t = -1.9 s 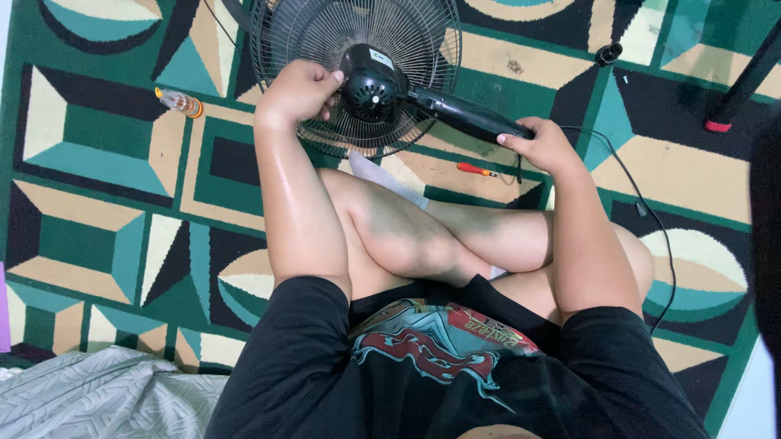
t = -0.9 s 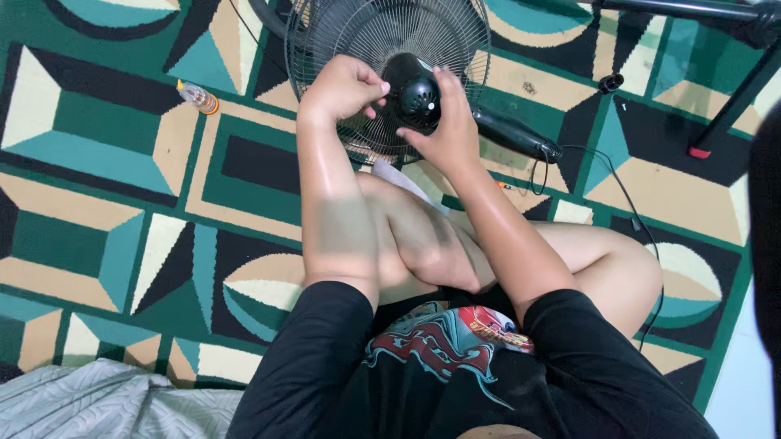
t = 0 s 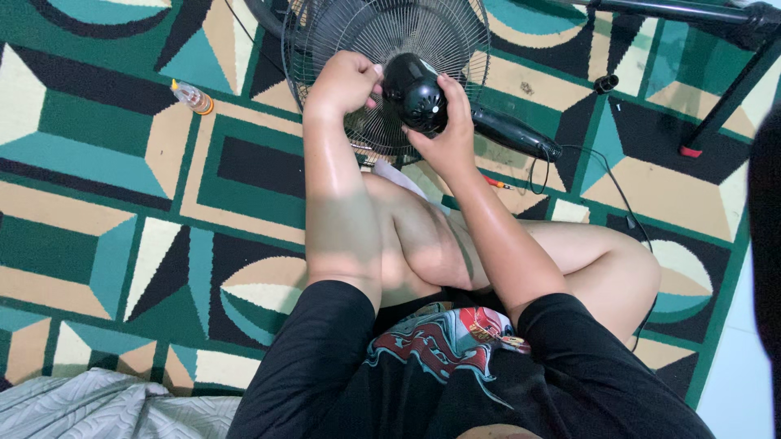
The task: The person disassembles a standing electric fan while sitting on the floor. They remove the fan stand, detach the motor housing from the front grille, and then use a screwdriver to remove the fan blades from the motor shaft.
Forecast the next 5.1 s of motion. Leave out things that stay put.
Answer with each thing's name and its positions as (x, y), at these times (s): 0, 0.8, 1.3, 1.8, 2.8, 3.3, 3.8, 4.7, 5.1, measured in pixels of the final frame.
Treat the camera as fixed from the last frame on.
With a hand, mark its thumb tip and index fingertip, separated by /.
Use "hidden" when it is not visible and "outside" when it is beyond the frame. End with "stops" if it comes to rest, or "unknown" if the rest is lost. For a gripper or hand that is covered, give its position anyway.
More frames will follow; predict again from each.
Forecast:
black electric fan head with rear grille, blades and neck: (415, 93) (426, 87) (427, 87) (420, 85) (430, 91) (433, 91) (433, 91) (421, 92) (462, 97)
left hand: (381, 71)/(379, 81) (392, 101)/(395, 70) (391, 100)/(393, 72) (391, 98)/(393, 70) (411, 46)/(396, 69) (407, 84)/(403, 84) (412, 89)/(406, 88) (444, 78)/(425, 81) (474, 104)/(455, 76)
right hand: (409, 128)/(443, 76) (424, 124)/(448, 58) (423, 124)/(445, 63) (417, 123)/(434, 56) (422, 128)/(449, 64) (427, 123)/(451, 63) (424, 121)/(452, 63) (480, 155)/(499, 123) (524, 169)/(539, 134)

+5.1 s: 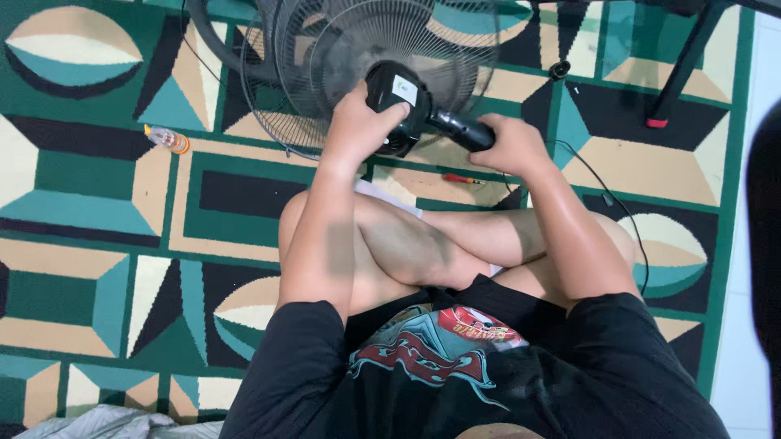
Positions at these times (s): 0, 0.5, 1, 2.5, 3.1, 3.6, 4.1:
black electric fan head with rear grille, blades and neck: (395, 106) (440, 124) (431, 132) (465, 142) (486, 143) (468, 149) (431, 141)
left hand: (401, 110)/(382, 89) (436, 137)/(423, 120) (428, 136)/(421, 104) (449, 135)/(442, 118) (458, 147)/(454, 142) (459, 155)/(449, 121) (419, 149)/(422, 127)
right hand: (473, 159)/(480, 123) (516, 163)/(529, 136) (504, 170)/(521, 154) (499, 162)/(515, 138) (516, 170)/(535, 152) (508, 170)/(529, 147) (488, 151)/(504, 125)

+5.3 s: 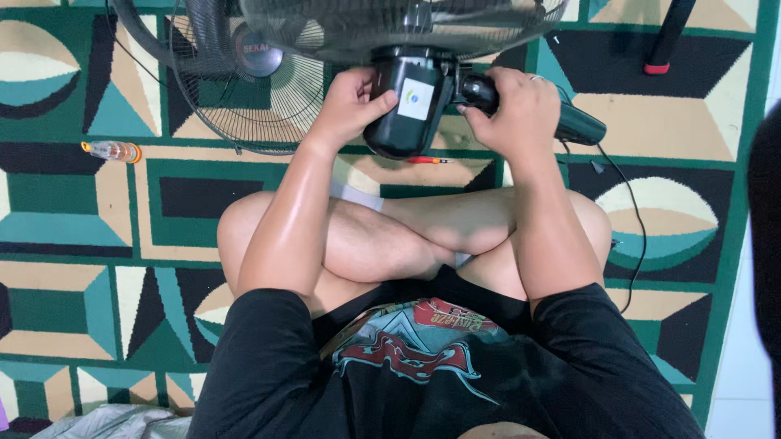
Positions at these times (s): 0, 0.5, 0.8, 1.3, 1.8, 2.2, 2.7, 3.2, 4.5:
black electric fan head with rear grille, blades and neck: (409, 98) (428, 106) (427, 97) (425, 87) (416, 85) (419, 88) (424, 94) (425, 92) (435, 91)
left hand: (394, 97)/(395, 85) (391, 128)/(395, 127) (427, 136)/(399, 70) (435, 112)/(400, 45) (426, 83)/(396, 51) (429, 86)/(398, 49) (430, 94)/(400, 56) (430, 93)/(405, 56) (437, 203)/(460, 159)
right hand: (465, 108)/(490, 79) (484, 129)/(504, 100) (481, 126)/(501, 106) (488, 138)/(483, 104) (483, 124)/(483, 85) (482, 126)/(484, 90) (507, 117)/(519, 72) (642, 167)/(641, 167) (608, 174)/(605, 173)

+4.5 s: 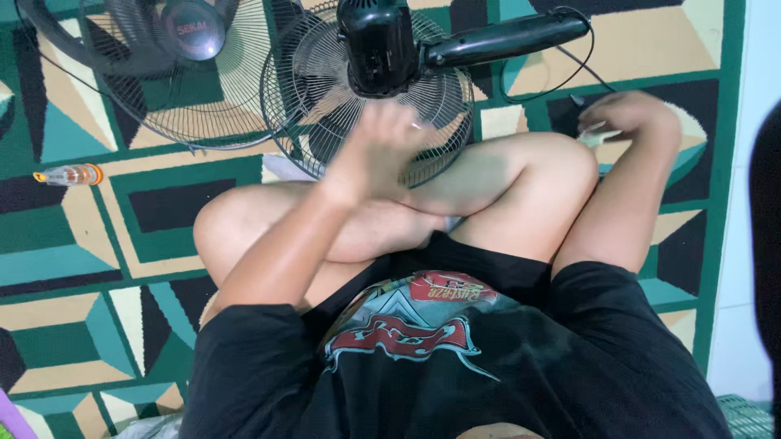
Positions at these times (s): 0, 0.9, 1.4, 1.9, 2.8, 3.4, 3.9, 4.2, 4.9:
black electric fan head with rear grille, blades and neck: (381, 51) (381, 29) (381, 14) (375, 16) (394, 45) (390, 40) stops
red and orange screwdriver: hidden hidden hidden (385, 228) (476, 75) (476, 66) (471, 68) (459, 64) (459, 59)
left hand: (405, 174)/(420, 123) (428, 152)/(443, 126) (432, 149)/(448, 125) (425, 148)/(452, 116) (440, 140)/(434, 106) (395, 41)/(350, 5) (395, 43)/(352, 9) (397, 45)/(360, 11) (394, 42)/(342, 1)
right hand: (581, 115)/(579, 114) (389, 184)/(383, 176) (395, 126)/(390, 110) (385, 228)/(382, 198) (467, 70)/(476, 69) (469, 59)/(479, 69) (475, 57)/(476, 79) (467, 61)/(460, 88) (462, 58)/(470, 66)

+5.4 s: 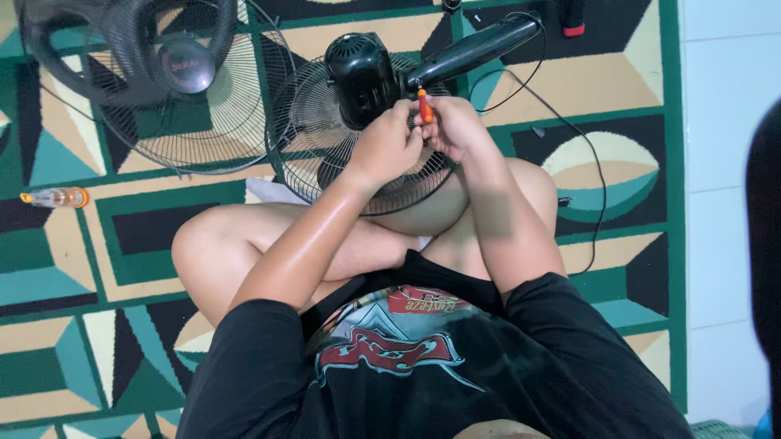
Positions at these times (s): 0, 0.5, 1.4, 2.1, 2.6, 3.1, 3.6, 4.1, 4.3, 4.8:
red and orange screwdriver: (425, 106) (424, 108) (418, 113) (400, 97) (403, 95) (405, 94) (401, 92) (398, 90) (406, 103) (406, 104)
left hand: (419, 126)/(414, 104) (428, 124)/(415, 123) (423, 117)/(414, 135) (407, 95)/(400, 113) (401, 103)/(396, 103) (410, 89)/(409, 110) (411, 102)/(410, 104) (405, 86)/(403, 108) (419, 104)/(402, 111) (411, 108)/(404, 106)
right hand: (433, 99)/(420, 109) (439, 86)/(439, 104) (486, 45)/(473, 47) (487, 46)/(478, 46) (490, 43)/(482, 46) (495, 43)/(484, 43) (491, 43)/(482, 45) (494, 44)/(483, 44) (487, 41)/(480, 44) (486, 40)/(478, 41)

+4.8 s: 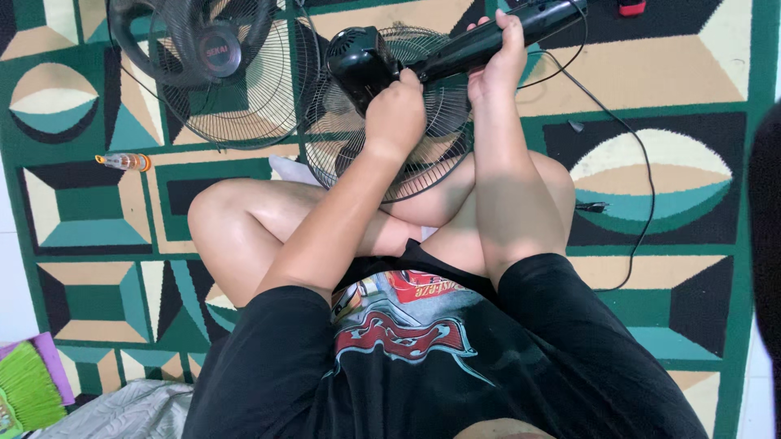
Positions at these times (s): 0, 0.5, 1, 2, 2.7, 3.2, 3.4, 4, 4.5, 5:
black electric fan head with rear grille, blades and neck: (364, 71) (361, 69) (364, 67) (377, 64) (389, 46) (384, 23) (382, 22) (387, 26) (388, 68) (396, 74)
red and orange screwdriver: (413, 88) (411, 89) (410, 90) (289, 124) (262, 104) (266, 99) (268, 104) (256, 70) (270, 80) hidden
left hand: (415, 92)/(408, 90) (410, 95)/(409, 96) (416, 89)/(401, 85) (306, 106)/(307, 121) (282, 84)/(274, 107) (265, 62)/(268, 81) (253, 64)/(273, 75) (268, 56)/(268, 66) (278, 74)/(278, 83) (267, 78)/(258, 91)
right hand: (505, 17)/(500, 19) (505, 18)/(500, 22) (510, 13)/(503, 14) (483, 77)/(492, 95) (497, 92)/(497, 119) (518, 68)/(498, 74) (497, 110)/(494, 80) (508, 48)/(507, 43) (503, 57)/(514, 71) (504, 48)/(507, 71)

